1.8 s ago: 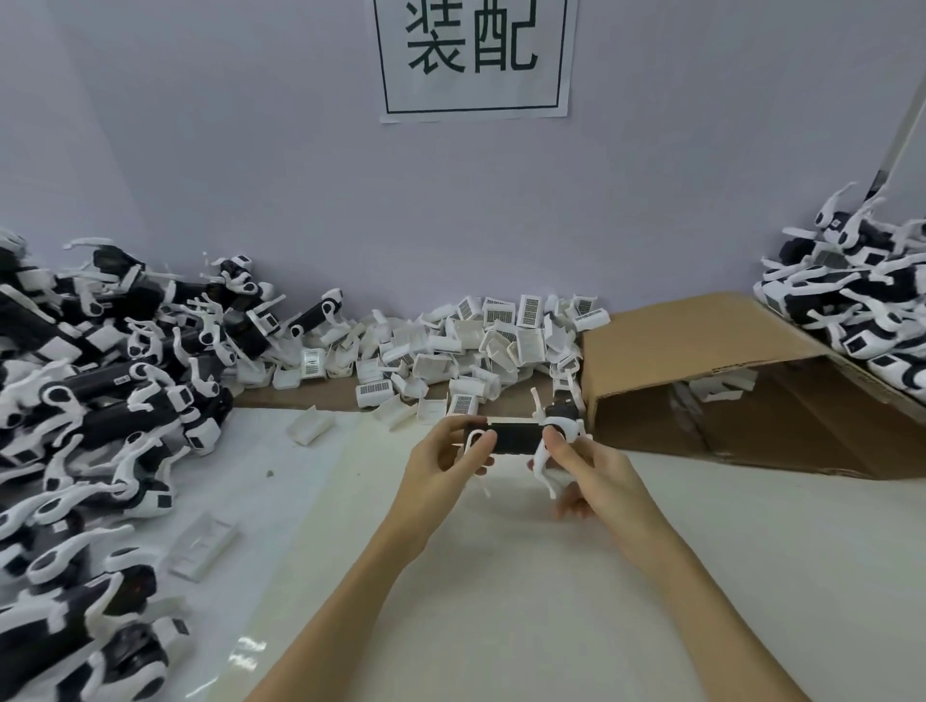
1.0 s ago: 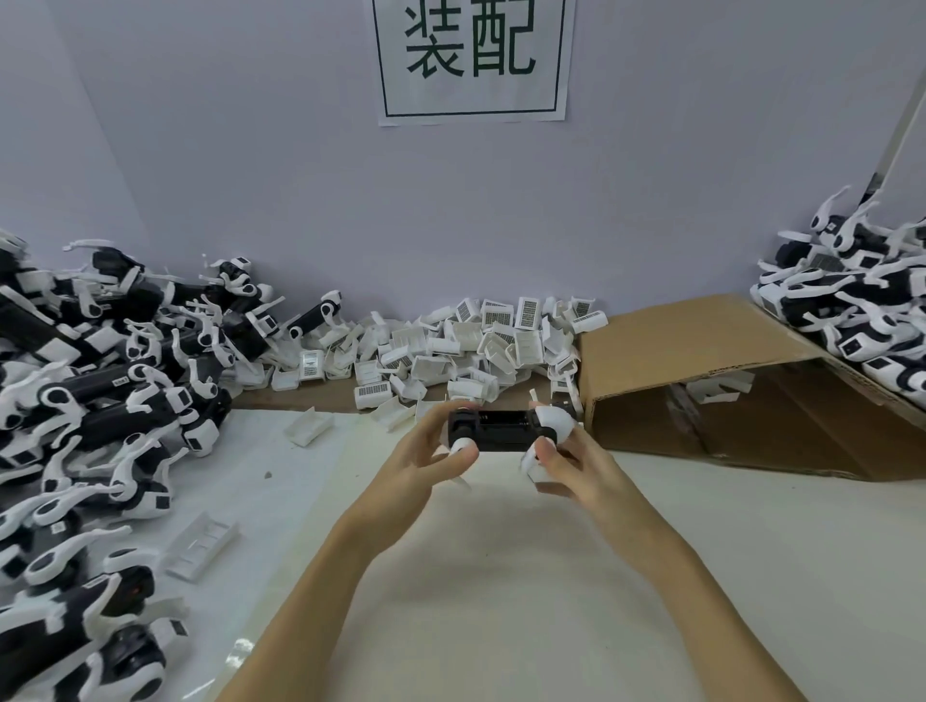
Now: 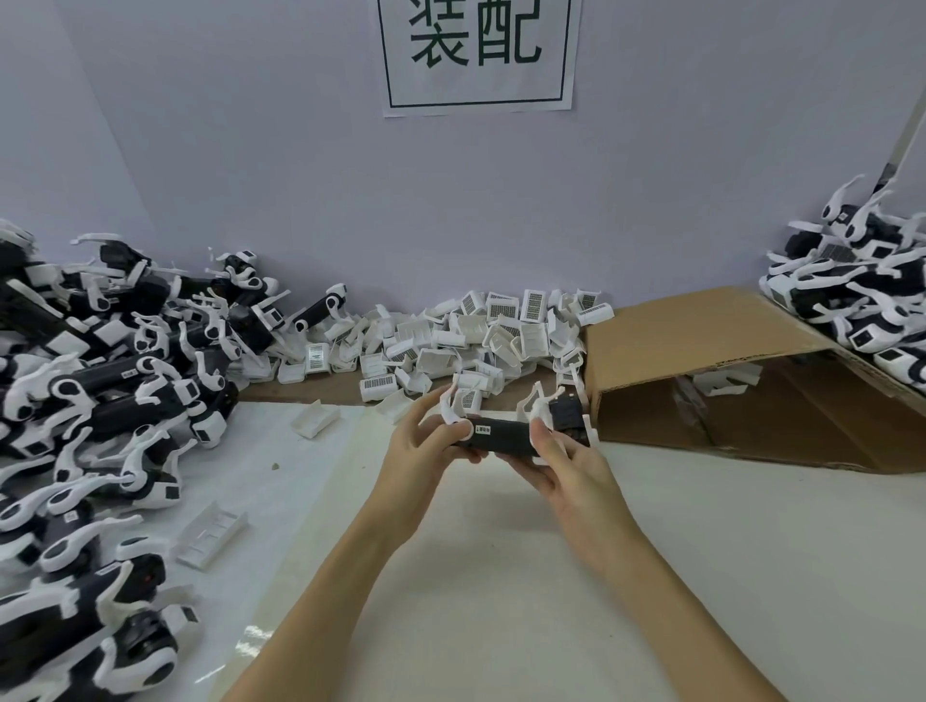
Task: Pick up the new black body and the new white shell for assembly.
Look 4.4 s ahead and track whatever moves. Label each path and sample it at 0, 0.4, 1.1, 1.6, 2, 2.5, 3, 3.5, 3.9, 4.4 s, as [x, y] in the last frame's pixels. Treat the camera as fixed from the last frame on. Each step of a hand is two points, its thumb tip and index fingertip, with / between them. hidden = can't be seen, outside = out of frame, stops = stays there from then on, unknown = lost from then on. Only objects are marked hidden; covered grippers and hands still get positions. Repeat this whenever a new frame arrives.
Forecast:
black robot dog body with white legs: [502, 436] [508, 430] [509, 431] [480, 427] [493, 420] [440, 468] [465, 448] [457, 450] [390, 419] [402, 421]
white shell with vent grille: [467, 400] [467, 400] [467, 400] [467, 400] [467, 400] [467, 400] [467, 400] [467, 400] [465, 408] [461, 420]
left hand: [469, 422]/[457, 388] [485, 427]/[482, 398] [526, 438]/[519, 392] [440, 375]/[465, 399] [460, 413]/[471, 404] [372, 382]/[423, 432] [457, 411]/[448, 394] [434, 394]/[439, 422] [350, 424]/[364, 433] [362, 418]/[376, 430]
right hand: [529, 422]/[514, 424] [535, 418]/[525, 406] [490, 463]/[521, 392] [468, 472]/[492, 425] [510, 455]/[517, 418] [459, 510]/[472, 444] [478, 473]/[493, 427] [471, 452]/[480, 431] [447, 418]/[433, 391] [495, 445]/[469, 407]

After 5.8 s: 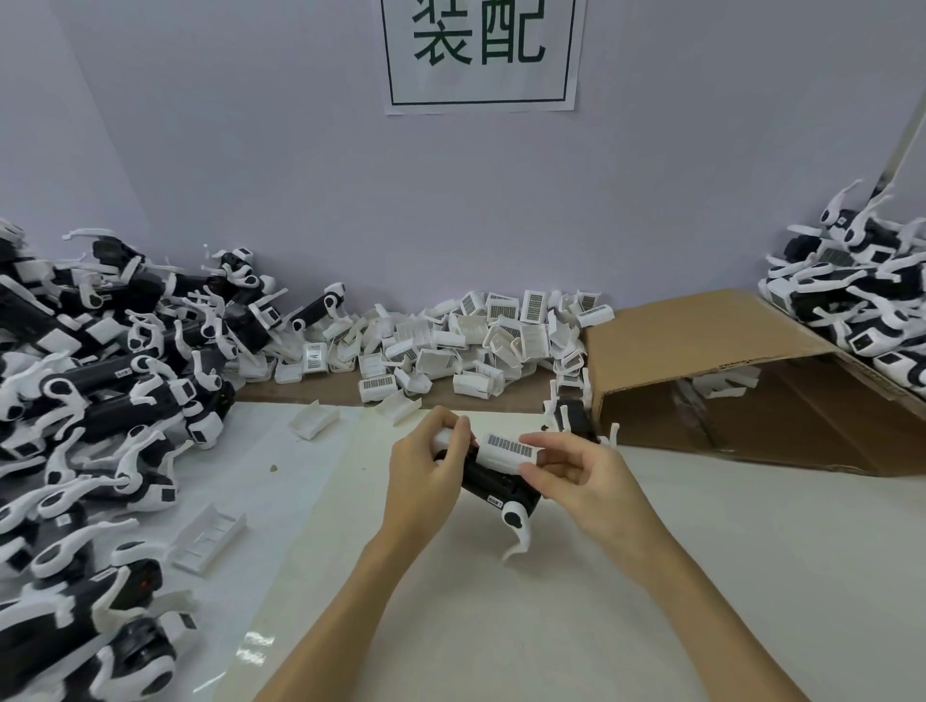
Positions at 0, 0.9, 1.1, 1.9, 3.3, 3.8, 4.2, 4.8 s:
black robot dog body with white legs: [493, 485] [495, 477] [502, 474] [508, 475] [517, 452] [516, 448] [522, 445] [527, 445]
white shell with vent grille: [508, 452] [495, 461] [502, 460] [514, 460] [525, 451] [524, 432] hidden hidden
left hand: [464, 420]/[469, 446] [458, 408]/[477, 448] [471, 405]/[489, 444] [496, 428]/[496, 420] [508, 426]/[508, 428] [504, 417]/[501, 450] [543, 459]/[513, 436] [501, 410]/[522, 440]
right hand: [521, 465]/[519, 438] [486, 492]/[487, 438] [500, 487]/[494, 428] [527, 453]/[509, 453] [515, 480]/[525, 429] [522, 472]/[534, 428] [526, 469]/[536, 425] [540, 470]/[533, 417]

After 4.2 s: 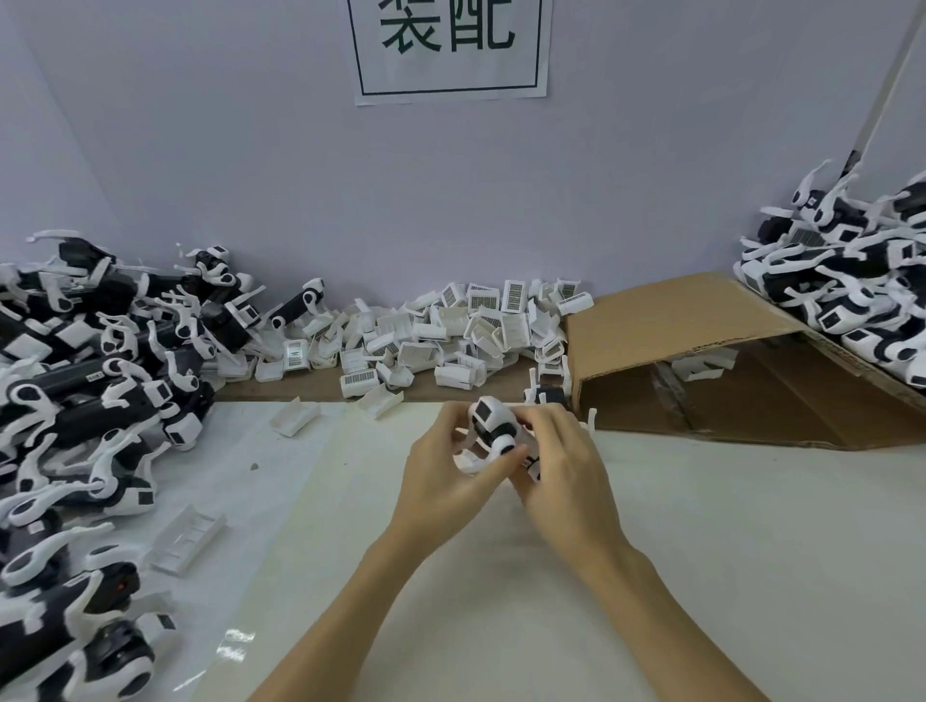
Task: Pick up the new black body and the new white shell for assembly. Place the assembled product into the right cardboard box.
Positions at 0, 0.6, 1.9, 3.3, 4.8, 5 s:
black robot dog body with white legs: [499, 433] [504, 433] [597, 236] hidden hidden hidden
left hand: [519, 446]/[490, 425] [475, 399]/[498, 428] [372, 385]/[428, 403] [263, 377]/[230, 340] [497, 441]/[500, 429] [488, 445]/[495, 430]
right hand: [504, 457]/[513, 413] [519, 458]/[509, 405] [643, 253]/[579, 279] [512, 407]/[477, 421] [545, 391]/[525, 395] [541, 391]/[520, 401]

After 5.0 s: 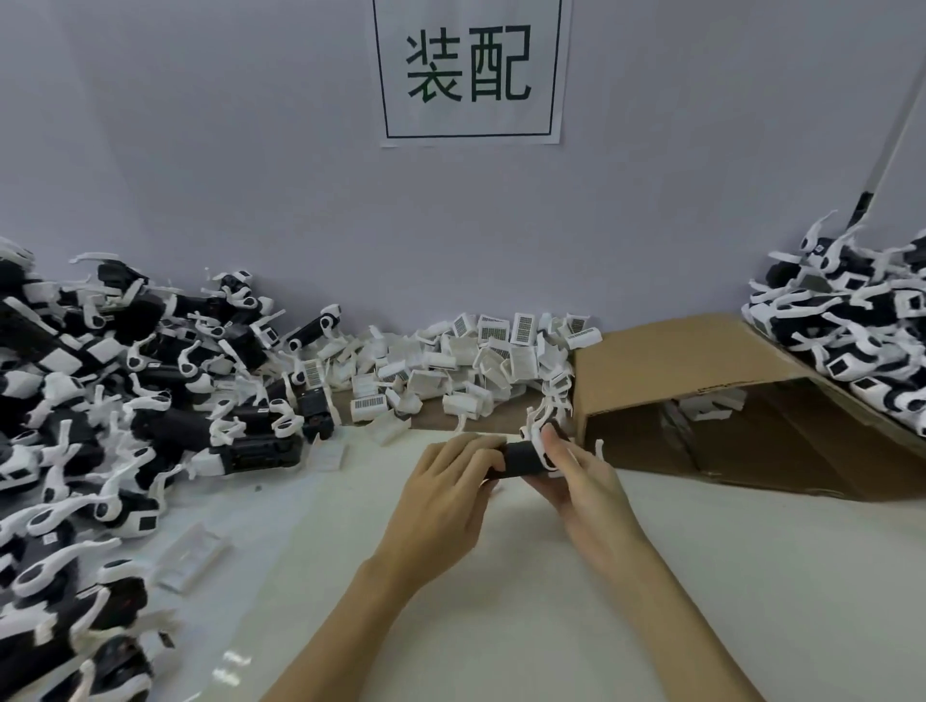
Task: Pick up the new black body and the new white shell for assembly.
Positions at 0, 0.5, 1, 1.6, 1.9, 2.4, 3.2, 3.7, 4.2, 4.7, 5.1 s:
black robot dog body with white legs: [518, 459] [498, 455] [500, 454] [511, 448] [484, 463] [488, 456] [517, 471] [494, 468] [505, 470] [472, 460] [436, 472]
left hand: [490, 478]/[497, 464] [490, 457]/[468, 439] [466, 446]/[482, 445] [457, 462]/[474, 427] [448, 442]/[458, 450] [459, 446]/[450, 414] [500, 471]/[464, 410] [486, 454]/[467, 409] [491, 466]/[478, 404] [419, 421]/[446, 426] [369, 411]/[423, 438]
right hand: [543, 427]/[523, 436] [539, 428]/[512, 433] [530, 435]/[526, 433] [566, 426]/[545, 434] [513, 461]/[510, 430] [512, 456]/[522, 410] [500, 475]/[492, 458] [487, 512]/[482, 477] [486, 502]/[492, 457] [486, 484]/[503, 427] [447, 517]/[465, 432]

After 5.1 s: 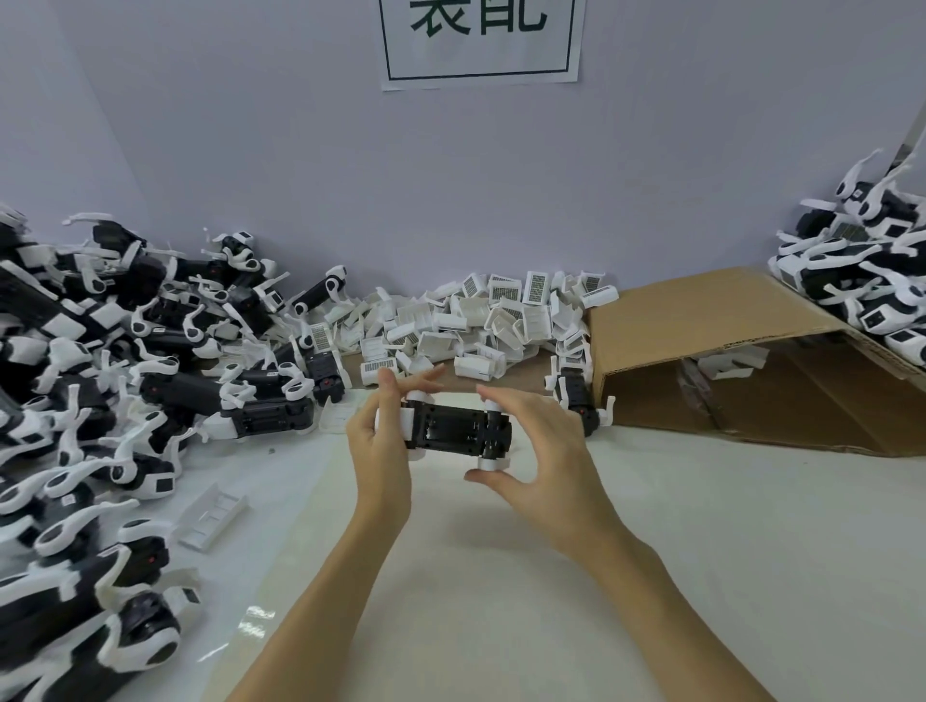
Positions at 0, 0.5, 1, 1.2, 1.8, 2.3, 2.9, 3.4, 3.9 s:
black robot dog body with white legs: [454, 430] [463, 427] [404, 404] [411, 409] [444, 418] [481, 442] [492, 451] stops
white shell with vent grille: hidden hidden [490, 441] [502, 458] [559, 413] [562, 403] [495, 426] stops
left hand: [383, 369]/[439, 396] [410, 362]/[451, 396] [380, 384]/[391, 397] [387, 392]/[405, 408] [422, 388]/[428, 415] [468, 391]/[459, 426] [441, 380]/[482, 423] [434, 383]/[478, 424] [429, 382]/[475, 426]
right hand: [465, 475]/[483, 389] [480, 440]/[500, 396] [521, 472]/[506, 451] [492, 473]/[518, 478] [576, 406]/[552, 389] [569, 390]/[547, 398] [501, 431]/[487, 406] [478, 467]/[482, 414] [478, 470]/[482, 407]

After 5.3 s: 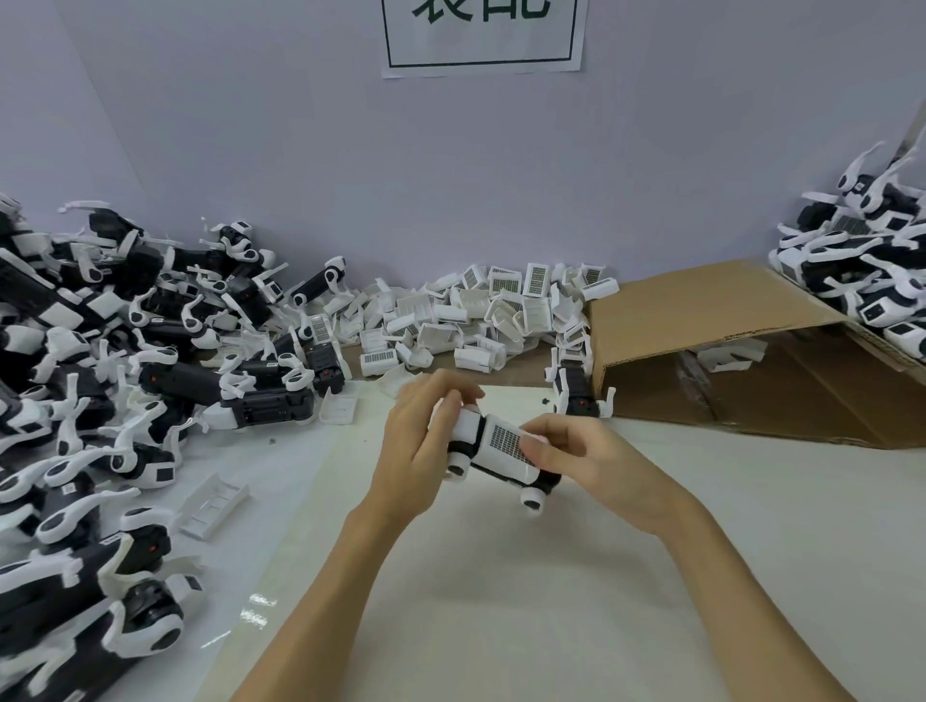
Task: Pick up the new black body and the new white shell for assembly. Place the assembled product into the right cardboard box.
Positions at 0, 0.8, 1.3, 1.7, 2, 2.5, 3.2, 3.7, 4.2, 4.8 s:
black robot dog body with white legs: [499, 454] [497, 449] [498, 426] [488, 425] [495, 429] [501, 425] [503, 425] [491, 423] [729, 229] hidden
white shell with vent grille: [505, 446] [495, 453] [502, 424] [492, 428] [499, 417] [502, 406] [513, 415] [494, 404] hidden hidden
left hand: [453, 392]/[477, 400] [496, 453]/[489, 434] [493, 428]/[488, 382] [480, 407]/[479, 384] [478, 411]/[476, 412] [513, 411]/[479, 424] [498, 391]/[481, 399] [468, 380]/[470, 404] [396, 371]/[447, 404] [450, 416]/[454, 430]
right hand: [518, 440]/[507, 444] [498, 461]/[507, 434] [503, 442]/[512, 413] [495, 437]/[497, 396] [497, 449]/[501, 398] [508, 447]/[508, 408] [492, 438]/[502, 389] [519, 413]/[512, 396] [759, 243]/[687, 249] [574, 387]/[542, 386]

